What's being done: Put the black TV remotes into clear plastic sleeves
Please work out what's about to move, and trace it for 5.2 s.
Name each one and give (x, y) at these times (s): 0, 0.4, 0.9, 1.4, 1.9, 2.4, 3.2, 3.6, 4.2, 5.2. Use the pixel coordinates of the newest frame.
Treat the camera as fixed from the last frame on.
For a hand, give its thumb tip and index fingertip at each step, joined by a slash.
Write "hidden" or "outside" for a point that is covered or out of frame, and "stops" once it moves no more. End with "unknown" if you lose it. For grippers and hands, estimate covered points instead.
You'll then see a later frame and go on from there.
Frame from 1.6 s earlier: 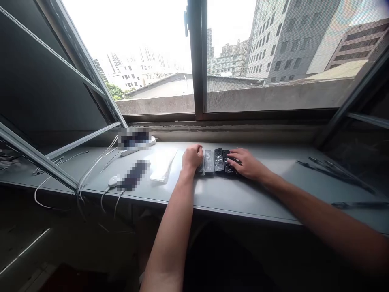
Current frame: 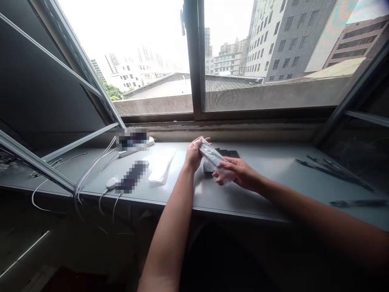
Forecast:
black TV remote: (215, 159) (219, 165) (219, 166) (220, 165) (219, 164) (217, 161) (220, 164) (220, 165) (222, 165) (226, 167)
clear plastic sleeve: (216, 161) (221, 168) (221, 168) (220, 165) (218, 164) (214, 158) (215, 159) (215, 159) (214, 155) (213, 152)
left hand: (202, 138)/(204, 137) (210, 140)/(214, 140) (211, 140)/(217, 143) (212, 141)/(216, 150) (208, 142)/(217, 144) (205, 137)/(211, 141) (210, 138)/(215, 145) (212, 139)/(217, 148) (212, 141)/(217, 151) (216, 144)/(214, 154)
right hand: (220, 163)/(214, 164) (216, 169)/(214, 173) (216, 170)/(215, 176) (218, 168)/(216, 171) (216, 170)/(215, 171) (217, 169)/(217, 170) stops

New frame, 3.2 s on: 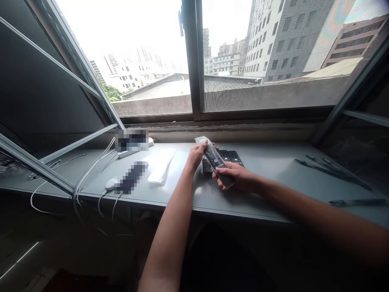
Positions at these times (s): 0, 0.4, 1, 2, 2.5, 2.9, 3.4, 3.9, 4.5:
black TV remote: (219, 165) (219, 165) (221, 166) (225, 168) (225, 168) (231, 160) (233, 157) (229, 161) (230, 160)
clear plastic sleeve: (215, 160) (214, 159) (213, 155) (212, 152) (204, 148) (188, 142) (202, 144) (199, 147) (199, 142)
left hand: (209, 139)/(215, 146) (211, 140)/(216, 148) (211, 141)/(216, 151) (215, 144)/(214, 154) unknown
right hand: (216, 169)/(215, 170) (216, 168)/(216, 169) (217, 167)/(216, 169) (217, 166)/(217, 171) (218, 166)/(216, 170) (223, 159)/(218, 160) (225, 155)/(220, 149) (221, 160)/(214, 154) (222, 159)/(217, 154)

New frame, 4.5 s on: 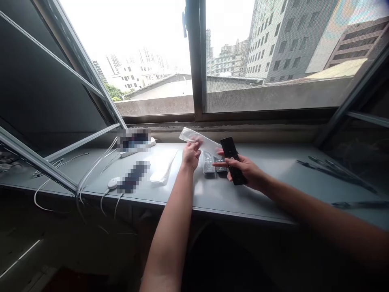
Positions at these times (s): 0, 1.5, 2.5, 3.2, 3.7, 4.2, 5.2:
black TV remote: (233, 161) (235, 164) (232, 167) (230, 170) (231, 169) (230, 169) (229, 172)
clear plastic sleeve: (201, 142) (202, 146) (209, 151) (164, 160) (166, 165) (168, 163) hidden
left hand: (199, 144)/(197, 138) (199, 144)/(197, 138) (203, 138)/(208, 139) (168, 151)/(164, 145) (175, 159)/(162, 151) (176, 162)/(169, 150) (178, 155)/(179, 150)
right hand: (225, 159)/(220, 155) (226, 160)/(221, 162) (222, 165)/(213, 160) (220, 169)/(213, 169) (221, 168)/(214, 169) (220, 169)/(214, 169) (218, 172)/(212, 173)

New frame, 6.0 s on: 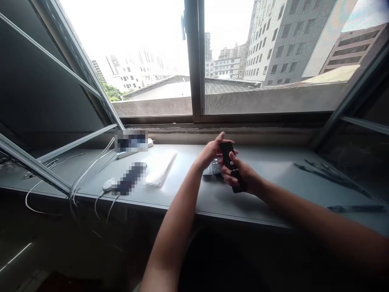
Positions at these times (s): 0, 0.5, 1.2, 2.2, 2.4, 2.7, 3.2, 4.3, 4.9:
black TV remote: (232, 166) (228, 160) (230, 162) (231, 159) (230, 159) (223, 162) (223, 168) (226, 159) (226, 156)
left hand: (224, 133)/(234, 143) (213, 137)/(219, 144) (203, 141)/(206, 140) (203, 141)/(207, 141) stops
right hand: (229, 152)/(220, 162) (229, 152)/(220, 156) (230, 152)/(222, 153) (230, 154)/(221, 154) (230, 156)/(222, 153) (223, 165)/(218, 156) (219, 172)/(216, 165) (229, 156)/(221, 159) (222, 166)/(219, 157)

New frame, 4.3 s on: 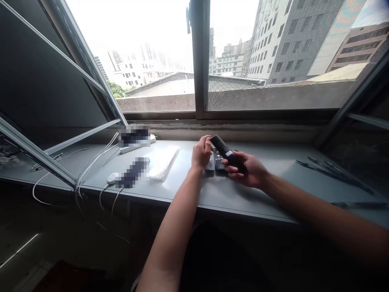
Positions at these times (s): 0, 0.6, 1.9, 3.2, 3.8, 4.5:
black TV remote: hidden hidden (236, 162) (225, 160) (224, 159) (224, 156)
black TV remote: hidden hidden (227, 161) (217, 162) stops
black TV remote: (219, 162) (219, 162) (218, 159) (208, 159) stops
black TV remote: (229, 154) (229, 151) (245, 161) (233, 159) (233, 158) (233, 155)
black TV remote: (210, 163) (210, 163) hidden (199, 156) stops
clear plastic sleeve: (210, 163) (210, 163) hidden (199, 156) stops
left hand: (208, 139)/(212, 138) (207, 139)/(211, 139) (231, 163)/(228, 155) (219, 159)/(217, 152) (217, 156)/(218, 154) (200, 153)/(197, 145)
right hand: (232, 151)/(224, 154) (225, 161)/(222, 152) (241, 157)/(236, 153) (222, 175)/(216, 157) (223, 173)/(216, 157) (224, 171)/(217, 159)

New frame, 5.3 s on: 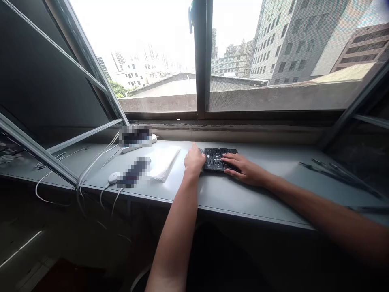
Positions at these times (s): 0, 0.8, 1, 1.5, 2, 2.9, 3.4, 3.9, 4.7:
black TV remote: (197, 159) (195, 149) (199, 147) (229, 153) (219, 157) (230, 164) (228, 163) (231, 165) (234, 167)
clear plastic sleeve: (197, 159) (195, 149) (198, 145) (229, 152) (221, 158) (230, 164) (226, 159) (227, 157) (225, 152)
left hand: (202, 154)/(195, 144) (193, 138)/(194, 140) (194, 131)/(196, 136) (223, 139)/(220, 139) (211, 137)/(209, 140) (218, 137)/(219, 146) (217, 136)/(217, 149) (221, 139)/(218, 154) (224, 142)/(213, 158)
right hand: (226, 172)/(219, 161) (226, 171)/(220, 161) (228, 166)/(220, 157) (235, 154)/(227, 155) (243, 148)/(226, 169) (228, 171)/(224, 177) (228, 171)/(224, 173) (228, 169)/(228, 174) (227, 171)/(228, 173)

